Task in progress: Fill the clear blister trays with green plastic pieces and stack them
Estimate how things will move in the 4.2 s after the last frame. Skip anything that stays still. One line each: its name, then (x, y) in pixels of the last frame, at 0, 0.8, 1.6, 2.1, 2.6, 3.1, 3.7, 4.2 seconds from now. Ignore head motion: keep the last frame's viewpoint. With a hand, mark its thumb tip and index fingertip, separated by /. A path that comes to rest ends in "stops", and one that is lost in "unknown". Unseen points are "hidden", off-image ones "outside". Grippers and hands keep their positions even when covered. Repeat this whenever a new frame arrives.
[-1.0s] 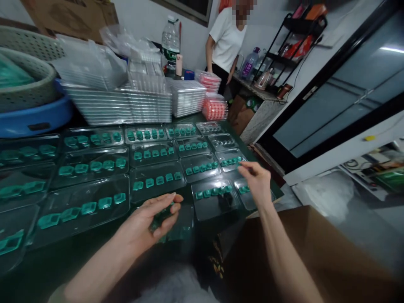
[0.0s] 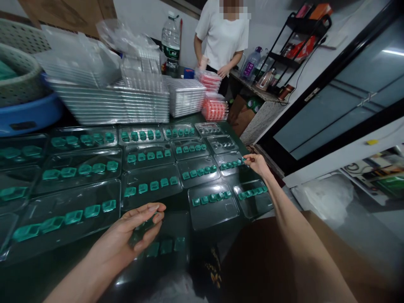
handful of green plastic pieces: (144, 227) (143, 230) (139, 227) (132, 234) (120, 246) (116, 248) (115, 250) (120, 251)
green plastic piece: hidden hidden hidden (147, 222) (150, 216) (150, 214) (143, 251) (154, 208)
left hand: (158, 208)/(163, 207) (158, 212)/(162, 206) (147, 209)/(161, 201) (141, 205)/(148, 207) (144, 222)/(149, 212) (140, 222)/(141, 217) (141, 251)/(134, 244) (138, 217)/(143, 218)

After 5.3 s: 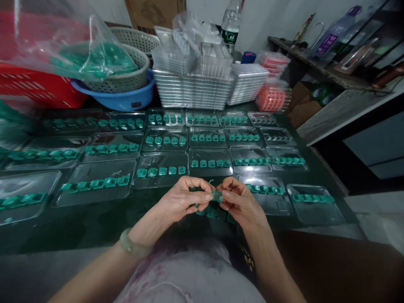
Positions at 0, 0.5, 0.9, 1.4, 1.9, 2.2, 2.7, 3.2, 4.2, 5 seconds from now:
handful of green plastic pieces: (197, 200) (199, 197) (201, 185) (188, 182) (184, 179) (184, 180) (187, 180) (188, 189) (193, 190) (192, 189)
green plastic piece: (217, 195) (215, 192) (219, 184) (276, 136) (270, 134) (268, 135) stops
green plastic piece: hidden hidden hidden hidden hidden hidden hidden (191, 185) (204, 188) (204, 187)
left hand: (214, 196)/(212, 197) (215, 185)/(213, 180) (219, 180)/(216, 176) (198, 169)/(200, 166) (194, 168)/(195, 167) (195, 170)/(195, 167) (193, 167)/(196, 165) (199, 176)/(201, 170) (207, 184)/(207, 189) (208, 186)/(210, 184)
right hand: (223, 193)/(225, 189) (222, 198)/(216, 188) (221, 190)/(219, 186) (274, 138)/(272, 136) (270, 135)/(269, 136) (267, 135)/(268, 136) (264, 135)/(269, 131) (203, 189)/(202, 186) (212, 191)/(207, 191) (215, 193)/(210, 184)

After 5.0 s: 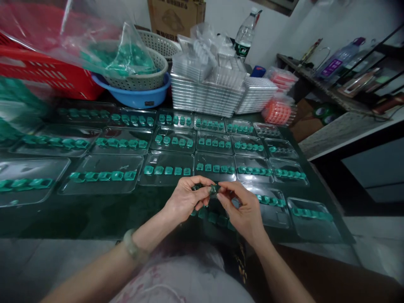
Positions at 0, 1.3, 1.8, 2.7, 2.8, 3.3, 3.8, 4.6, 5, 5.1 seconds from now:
green plastic piece: (214, 189) (288, 145) (277, 146) (278, 149) stops
green plastic piece: hidden hidden hidden hidden (196, 183) (208, 186) (211, 189) (208, 188) (212, 185) (212, 186)
left hand: (214, 189)/(216, 188) (205, 177)/(209, 174) (204, 176)/(207, 173) (191, 164)/(205, 168) (193, 166)/(206, 170) (204, 179)/(207, 181) (209, 184)/(208, 192) (205, 183)/(204, 186) (210, 184)/(213, 188) (211, 183)/(213, 188)
right hand: (221, 197)/(217, 187) (286, 145)/(285, 145) (277, 145)/(279, 146) (212, 185)/(208, 180) (196, 196)/(192, 191) (212, 186)/(212, 183) (215, 192)/(214, 185) (214, 188)/(213, 184) (215, 190)/(213, 183) (215, 193)/(212, 185)

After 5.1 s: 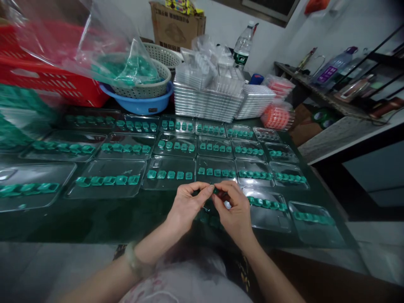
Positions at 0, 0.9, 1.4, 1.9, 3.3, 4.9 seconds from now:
handful of green plastic pieces: (197, 196) (210, 200) (194, 183) (197, 183) (200, 183) (189, 184)
green plastic piece: (215, 189) (223, 192) (294, 148) (283, 151) hidden (287, 155)
left hand: (214, 186)/(215, 192) (225, 184)/(221, 196) (202, 174)/(207, 173) (205, 178)/(208, 175) (196, 166)/(210, 168) (195, 180)/(196, 174)
right hand: (217, 196)/(214, 188) (229, 198)/(226, 193) (294, 144)/(293, 147) (283, 149)/(285, 151) (261, 154)/(259, 148) (302, 147)/(302, 150)

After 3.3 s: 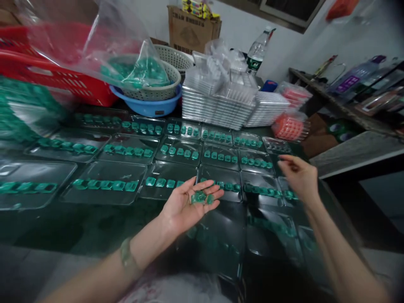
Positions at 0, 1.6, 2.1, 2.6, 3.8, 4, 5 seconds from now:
handful of green plastic pieces: (201, 198) (190, 197) hidden hidden (198, 211) (196, 219) (169, 197)
green plastic piece: hidden (323, 169) (310, 167) (308, 167) (308, 183) stops
green plastic piece: hidden hidden hidden hidden (204, 206) (208, 204) (231, 194)
left hand: (198, 178)/(213, 182) (196, 193)/(198, 186) unknown
right hand: (271, 170)/(270, 163) (319, 164)/(319, 167) (307, 164)/(311, 164) (304, 164)/(308, 164) (209, 210)/(208, 208) (214, 204)/(212, 202) (227, 196)/(232, 196)

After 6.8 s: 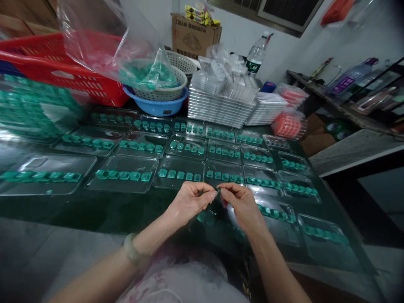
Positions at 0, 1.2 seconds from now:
right hand: (221, 191)/(218, 188) (219, 198)/(215, 197)

